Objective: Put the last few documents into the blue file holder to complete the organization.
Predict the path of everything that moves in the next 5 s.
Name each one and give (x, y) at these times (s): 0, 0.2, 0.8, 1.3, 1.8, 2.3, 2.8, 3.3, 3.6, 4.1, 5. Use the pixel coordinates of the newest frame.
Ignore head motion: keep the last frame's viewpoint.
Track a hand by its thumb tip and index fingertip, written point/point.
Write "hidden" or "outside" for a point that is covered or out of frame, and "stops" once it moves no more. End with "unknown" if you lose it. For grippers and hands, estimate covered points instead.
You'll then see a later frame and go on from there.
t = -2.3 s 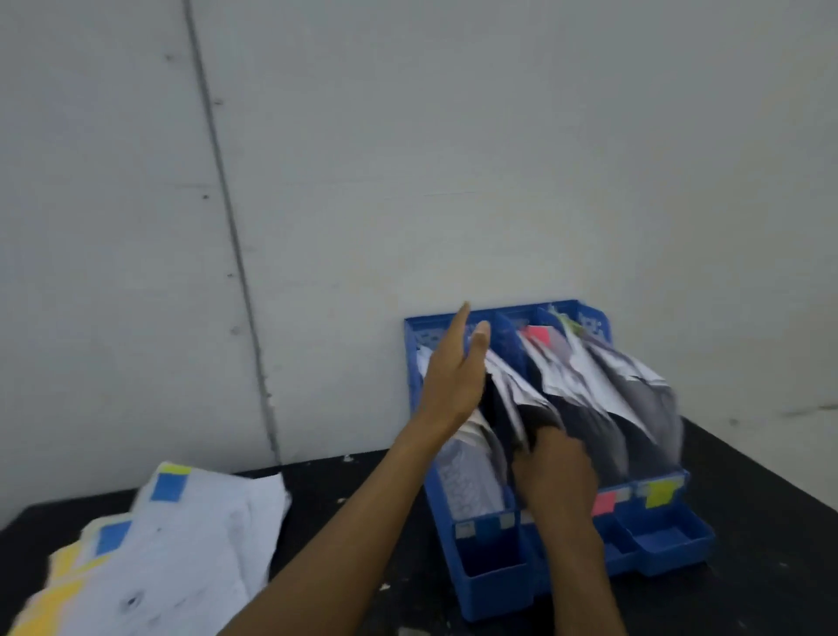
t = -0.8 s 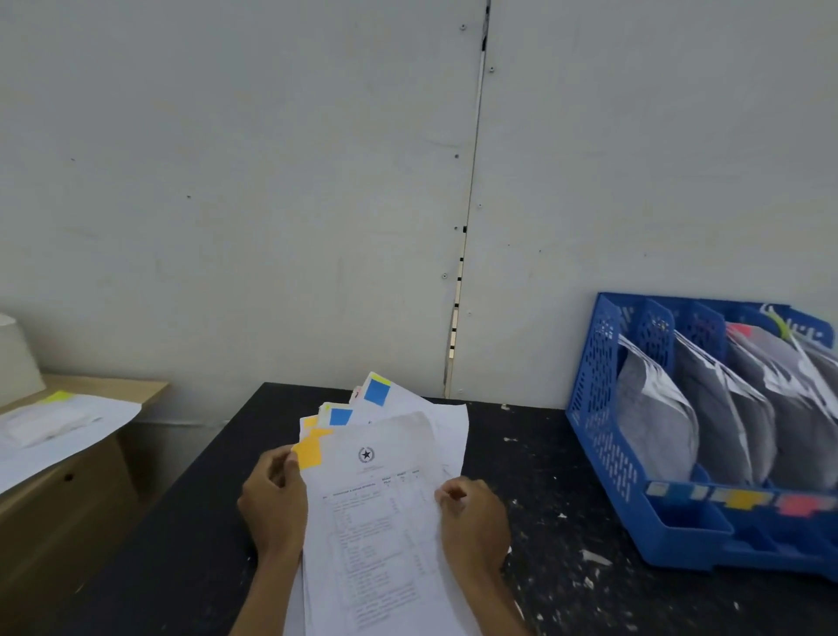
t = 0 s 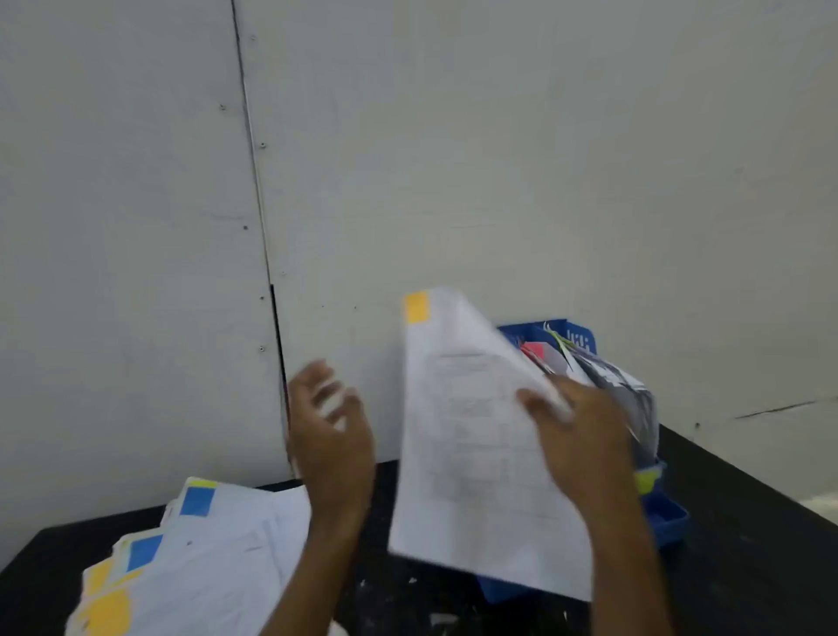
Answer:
yellow-tabbed form with round emblem: (484, 452) (622, 375) (534, 353) (533, 403) (515, 411) (515, 411) (515, 411) (515, 411) (515, 411) hidden hidden
yellow-tabbed handwritten sheet: (183, 603) (183, 603) (183, 603) (183, 603) (183, 603) outside outside outside (242, 630) (473, 375) (586, 283)
left hand: (344, 389)/(328, 365) (498, 379)/(513, 397) (506, 329)/(521, 348) (512, 315)/(521, 342) (375, 356)/(384, 357) (139, 619)/(107, 634) outside/(69, 613) (73, 635)/(79, 621) (100, 553)/(108, 545) (403, 377)/(395, 356) (569, 392)/(538, 337)
right hand: (516, 384)/(523, 399) (655, 348)/(664, 380) (562, 364)/(562, 354) (518, 445)/(516, 459) (430, 413)/(438, 391) (220, 621)/(272, 583) (256, 603)/(269, 595) (264, 549)/(269, 551) (241, 566)/(270, 533) (514, 332)/(531, 319) (652, 251)/(645, 241)

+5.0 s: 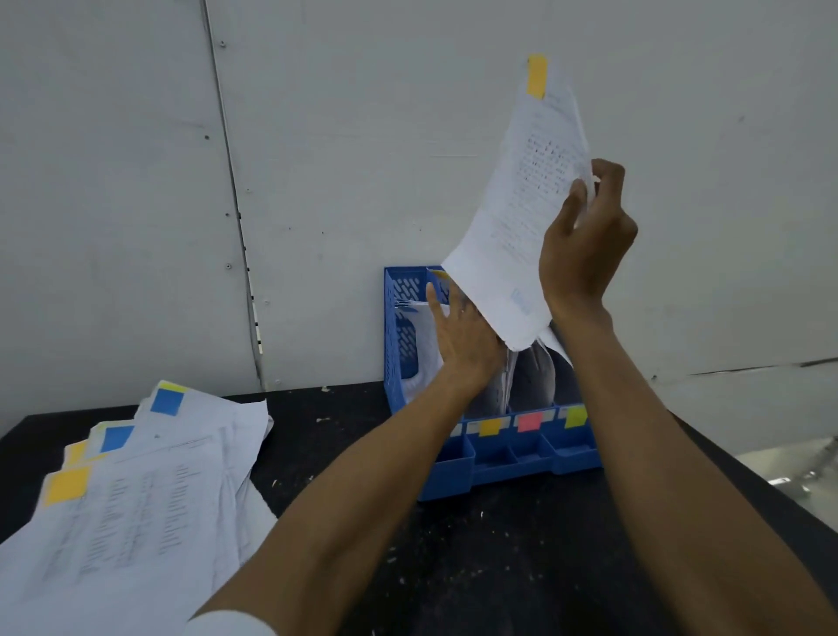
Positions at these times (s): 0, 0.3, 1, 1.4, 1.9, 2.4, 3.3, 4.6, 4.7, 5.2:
yellow-tabbed handwritten sheet: (524, 216) (483, 224) (445, 241) (440, 264) (466, 287) (450, 332) (438, 354) stops
yellow-tabbed sheet with text columns: (118, 551) (118, 551) (118, 551) (118, 551) (118, 551) (118, 551) (189, 542) (181, 547) (178, 539) (269, 399)
left hand: (512, 329)/(489, 275) (513, 332)/(499, 293) (461, 312)/(456, 319) (489, 335)/(480, 305) (471, 320)/(469, 321) (383, 300)/(395, 295) (71, 517)/(83, 503) (19, 499)/(37, 497) (7, 484)/(29, 493) (140, 310)/(158, 315)
right hand: (589, 186)/(587, 177) (512, 213)/(516, 191) (476, 249)/(486, 224) (477, 272)/(484, 260) (483, 297)/(490, 299) (459, 358)/(477, 349) (157, 494)/(205, 460) (211, 482)/(225, 458) (209, 472)/(226, 449) (263, 374)/(279, 359)

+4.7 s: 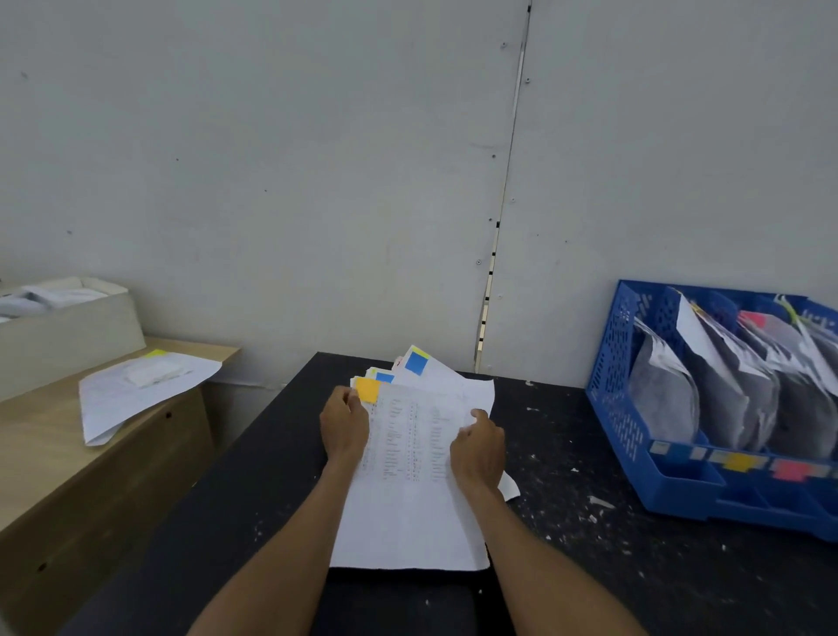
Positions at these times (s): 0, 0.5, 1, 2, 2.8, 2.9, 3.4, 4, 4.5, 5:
yellow-tabbed sheet with text columns: (411, 472) (523, 379) outside (761, 296) (732, 340) (730, 349) (721, 364) (712, 353) (713, 351) (717, 357)
left hand: (349, 393)/(358, 403) (455, 288)/(464, 294) (698, 351)/(694, 370) (688, 339)/(691, 358) (693, 334)/(701, 339) (683, 329)/(691, 329) (652, 327)/(665, 326) (496, 327)/(501, 323) (578, 314)/(586, 309) (681, 318)/(706, 266)
right hand: (465, 425)/(474, 411) (545, 355)/(553, 346) outside (779, 281)/(798, 256) (754, 347)/(748, 346) (746, 359)/(750, 370) (736, 388)/(746, 389) (710, 369)/(742, 385) (717, 359)/(729, 345) (682, 362)/(685, 359)

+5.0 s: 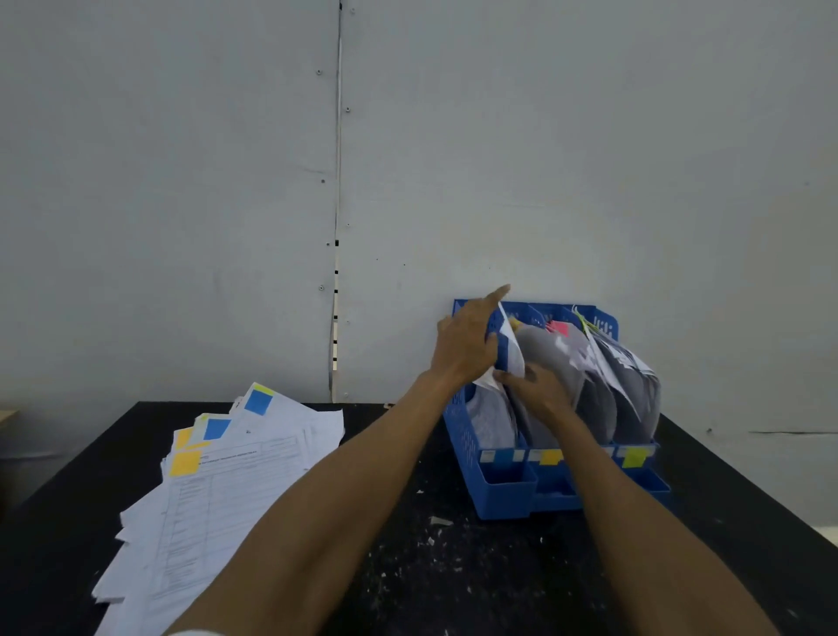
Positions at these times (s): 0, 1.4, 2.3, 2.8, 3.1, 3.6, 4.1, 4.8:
yellow-tabbed sheet with text columns: (516, 367) (543, 392) hidden hidden hidden hidden hidden hidden
yellow-tabbed sheet with lined table: (216, 525) (216, 525) (216, 525) (220, 531) (216, 534) (230, 485) (514, 399) (618, 385)
left hand: (488, 334)/(502, 287) (526, 357)/(520, 357) (306, 400)/(310, 378) (175, 481)/(166, 463) (164, 471)/(150, 453) (161, 425)/(172, 429) (428, 345)/(438, 342) (545, 356)/(524, 368)
right hand: (497, 373)/(503, 369) (520, 372)/(514, 368) (369, 406)/(365, 406) (278, 475)/(294, 470) (299, 468)/(300, 472) (280, 433)/(315, 420) (554, 361)/(563, 379) (624, 396)/(657, 367)

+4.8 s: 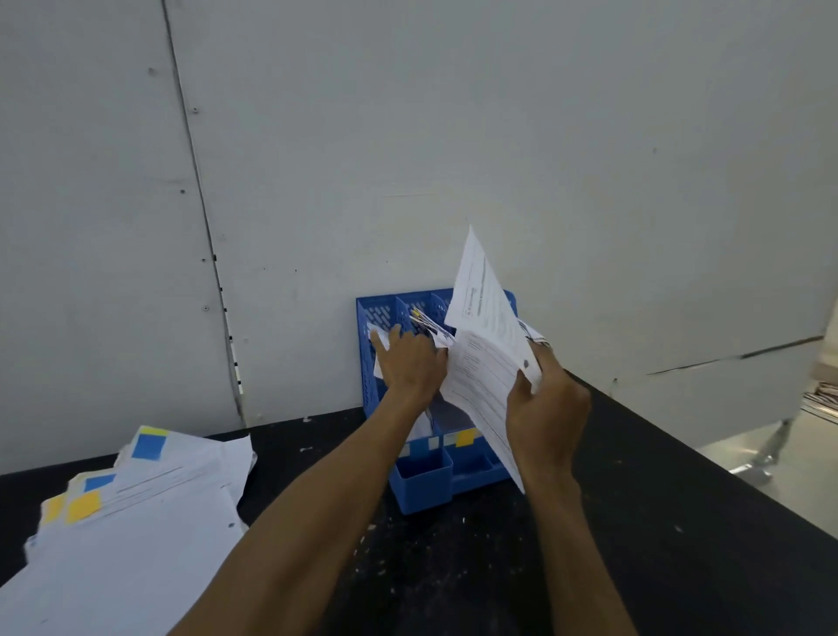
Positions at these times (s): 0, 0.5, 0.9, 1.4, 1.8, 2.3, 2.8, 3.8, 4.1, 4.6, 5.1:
yellow-tabbed sheet with lined table: (487, 361) (456, 351) (438, 346) (442, 359) hidden hidden hidden hidden hidden hidden hidden
yellow-tabbed mostly blank sheet: (138, 564) (138, 564) (138, 564) (138, 564) (138, 564) (138, 564) (138, 564) (143, 573) (145, 572) (139, 571) (211, 448)

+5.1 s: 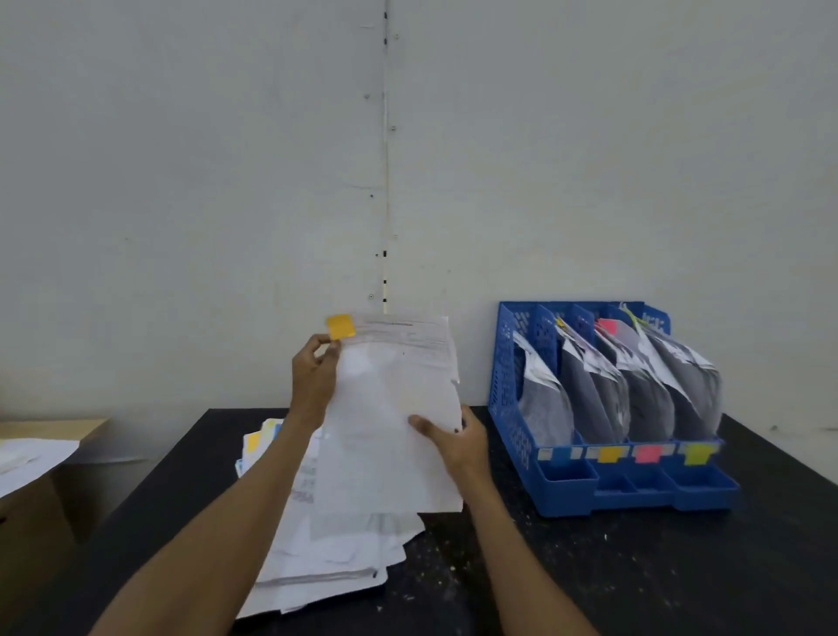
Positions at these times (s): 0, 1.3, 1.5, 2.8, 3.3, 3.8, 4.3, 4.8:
yellow-tabbed mostly blank sheet: (390, 417) (587, 335) (598, 368) hidden hidden hidden hidden hidden
blue-tabbed sheet with dark print: (314, 505) (314, 505) (314, 505) (327, 482) (334, 482) (338, 467) (505, 361) (549, 372)
left hand: (338, 344)/(343, 349) (570, 315)/(582, 323) (579, 309)/(580, 320) (262, 486)/(249, 487) (267, 483)/(255, 483) (278, 475)/(264, 470) (526, 365)/(533, 368) (562, 328)/(567, 336)
right hand: (410, 419)/(437, 403) (618, 405)/(614, 414) (607, 415)/(612, 426) (364, 474)/(383, 476) (375, 476)/(383, 479) (389, 452)/(384, 458) (533, 374)/(558, 356) (581, 405)/(578, 410)

